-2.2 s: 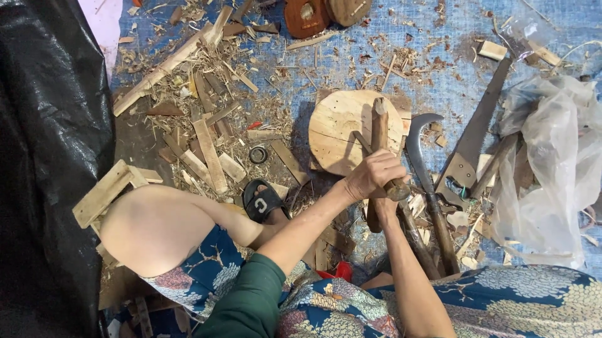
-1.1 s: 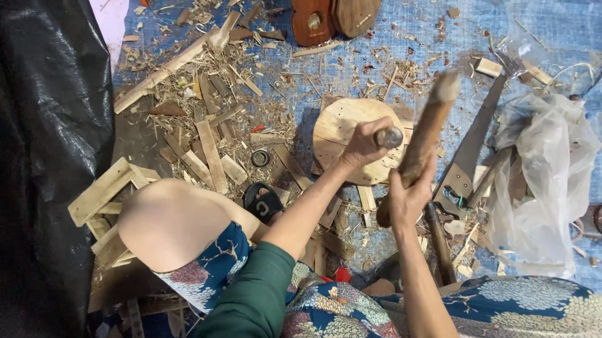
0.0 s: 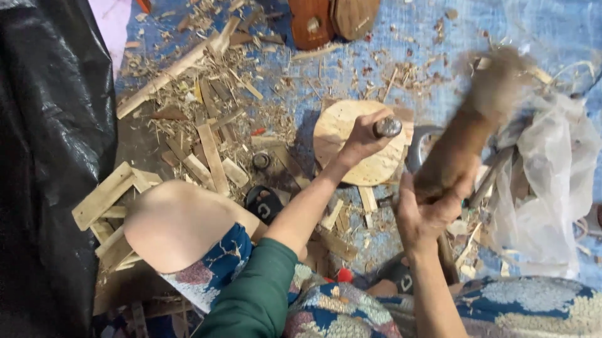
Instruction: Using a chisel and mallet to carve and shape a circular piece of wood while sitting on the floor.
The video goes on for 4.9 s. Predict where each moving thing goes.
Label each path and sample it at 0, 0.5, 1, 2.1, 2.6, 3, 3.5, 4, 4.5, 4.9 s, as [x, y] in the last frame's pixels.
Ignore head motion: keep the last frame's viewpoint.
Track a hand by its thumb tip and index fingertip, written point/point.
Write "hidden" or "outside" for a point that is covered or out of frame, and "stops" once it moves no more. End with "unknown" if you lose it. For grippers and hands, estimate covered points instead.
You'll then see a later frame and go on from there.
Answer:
wooden-handled chisel: [377, 131] [377, 134] [375, 127] [386, 171] [386, 170] [356, 124] [333, 107] [338, 107] [340, 109] [345, 112]
wooden club mallet: [461, 137] [414, 139] [488, 125] [389, 175] stops
left hand: [396, 132]/[395, 128] [393, 134]/[391, 130] [396, 128]/[393, 122] [410, 171]/[403, 175] [413, 168]/[404, 173] [380, 122]/[376, 123] [346, 85]/[339, 91] [357, 94]/[353, 102] [363, 96]/[358, 105] [370, 100]/[363, 108]
right hand: [404, 179]/[475, 164] [403, 181]/[433, 138] [416, 168]/[497, 163] [378, 188]/[388, 188] [381, 198]/[383, 205] [380, 193]/[402, 166] stops

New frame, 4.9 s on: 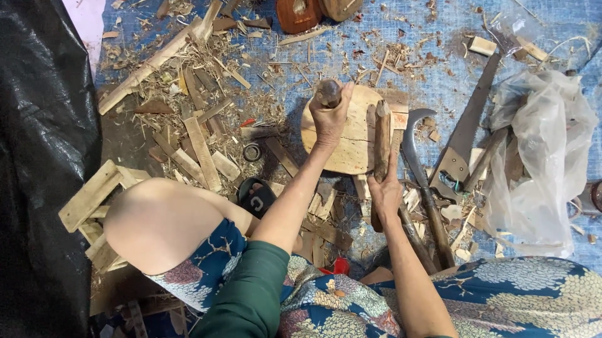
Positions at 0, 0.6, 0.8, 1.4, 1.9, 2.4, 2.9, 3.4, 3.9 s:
wooden-handled chisel: [330, 99] [383, 144] [386, 144] [385, 137] [385, 132] [385, 132] [386, 139] [383, 130] [384, 144]
left hand: [355, 84]/[348, 94] [402, 152]/[410, 144] [407, 152]/[414, 143] [404, 145]/[409, 136] [408, 136]/[409, 128] [407, 135]/[408, 127] [407, 148]/[415, 136] [407, 135]/[408, 123] [404, 153]/[408, 145]
right hand: [369, 180]/[392, 150] [364, 176]/[379, 165] [367, 175]/[379, 171] [366, 178]/[380, 163] [364, 178]/[387, 153] [364, 180]/[386, 155] [366, 177]/[384, 162] [368, 178]/[391, 154] [367, 176]/[380, 169]

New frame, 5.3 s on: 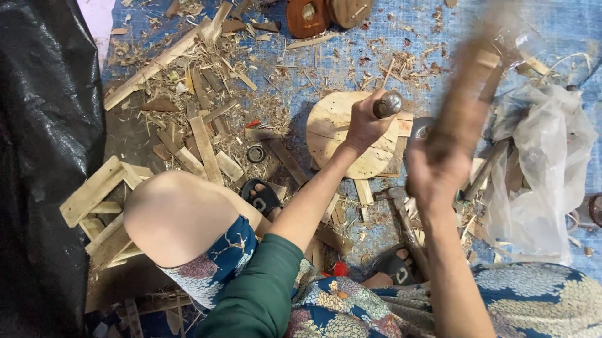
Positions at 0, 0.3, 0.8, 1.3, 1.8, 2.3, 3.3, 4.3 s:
wooden-handled chisel: [378, 111] [377, 112] [378, 112] [380, 109] [382, 113] [381, 113] [390, 160] [342, 101]
wooden club mallet: [460, 103] [458, 94] [438, 109] [486, 93] [416, 100] [510, 90] [391, 159] [389, 161]
left hand: [401, 109]/[394, 104] [403, 110]/[395, 105] [401, 107]/[393, 106] [397, 111]/[393, 93] [398, 115]/[393, 104] [397, 117]/[394, 107] [404, 169]/[409, 165] [369, 92]/[357, 97]
right hand: [418, 143]/[445, 116] [423, 147]/[494, 104] [408, 152]/[467, 101] [436, 138]/[520, 113] [414, 155]/[434, 100] [451, 137]/[544, 110] [380, 180]/[384, 182] [373, 178]/[398, 149]

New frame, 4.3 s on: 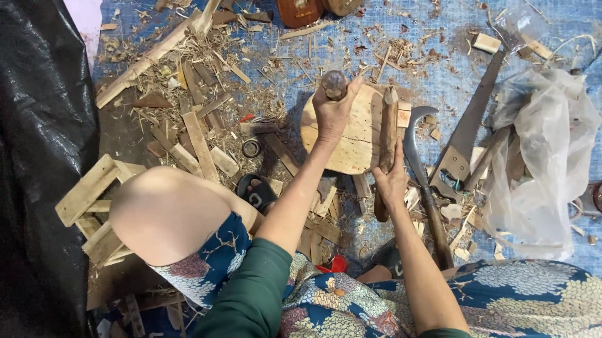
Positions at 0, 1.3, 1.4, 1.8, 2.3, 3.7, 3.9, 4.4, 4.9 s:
wooden-handled chisel: [335, 91] [325, 87] [324, 87] [324, 88] [326, 88] [367, 94] [368, 99] stops
wooden club mallet: [387, 152] [386, 151] [386, 152] [387, 152] [387, 152] [490, 71] [399, 83] [399, 88] [434, 85]
left hand: [363, 81]/[351, 87] [346, 74]/[331, 70] [346, 74]/[330, 71] [343, 73]/[331, 75] [348, 76]/[333, 78] [383, 96]/[375, 72] [388, 102]/[379, 83] stops
right hand: [370, 170]/[395, 139] [370, 171]/[395, 140] [369, 170]/[395, 140] [370, 170]/[395, 140] [370, 170]/[395, 139] [443, 110]/[534, 82] [402, 136]/[416, 79] [408, 142]/[419, 84] [409, 134]/[433, 110]

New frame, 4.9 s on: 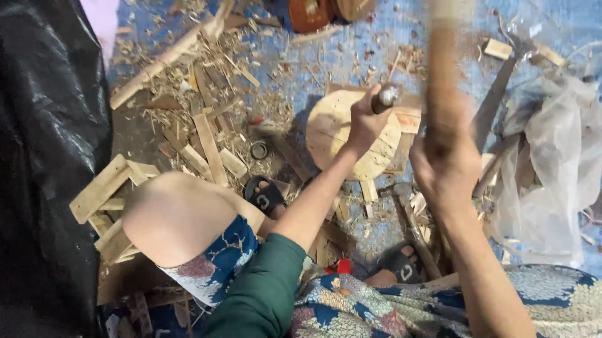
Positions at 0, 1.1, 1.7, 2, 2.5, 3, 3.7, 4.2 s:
wooden-handled chisel: [378, 103] [393, 72] [331, 72] [327, 82] [389, 146] [389, 155] [387, 148] [387, 140]
wooden club mallet: [441, 89] [381, 156] [377, 154] [380, 154] [381, 151] [381, 152] [391, 156] [390, 160]
left hand: [397, 104]/[388, 88] [407, 70]/[401, 51] [339, 54]/[333, 55] [343, 63]/[336, 77] [417, 151]/[418, 143] [407, 170]/[413, 152] [407, 161]/[415, 147] [408, 146]/[414, 136]
right hand: [416, 137]/[440, 114] [378, 174]/[393, 139] [374, 175]/[387, 141] [376, 174]/[392, 140] [370, 171]/[384, 155] [374, 171]/[390, 159] [371, 162]/[387, 156] [368, 164]/[401, 152]

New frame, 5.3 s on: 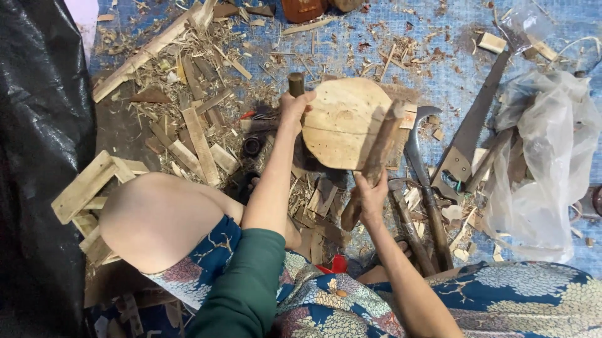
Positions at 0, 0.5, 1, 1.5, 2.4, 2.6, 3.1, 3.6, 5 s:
wooden-handled chisel: [297, 98] [346, 88] [394, 126] [397, 121] [395, 121] [395, 121] [396, 120] [391, 111] [381, 110]
wooden club mallet: [375, 163] [379, 170] [413, 178] [405, 174] [401, 171] [402, 171] [402, 170] [449, 114] [461, 111]
left hand: [313, 93]/[306, 94] [365, 79]/[354, 74] [420, 127]/[421, 121] [426, 121]/[424, 118] [424, 122]/[421, 119] [422, 123]/[418, 119] [423, 120]/[420, 116] [420, 100]/[414, 108] [401, 107]/[399, 106]
right hand: [354, 174]/[377, 161] [360, 179]/[379, 167] [390, 181]/[418, 174] [386, 180]/[411, 172] [382, 179]/[409, 169] [383, 180]/[410, 169] [382, 179]/[410, 168] [420, 143]/[446, 111] [425, 149]/[483, 105]

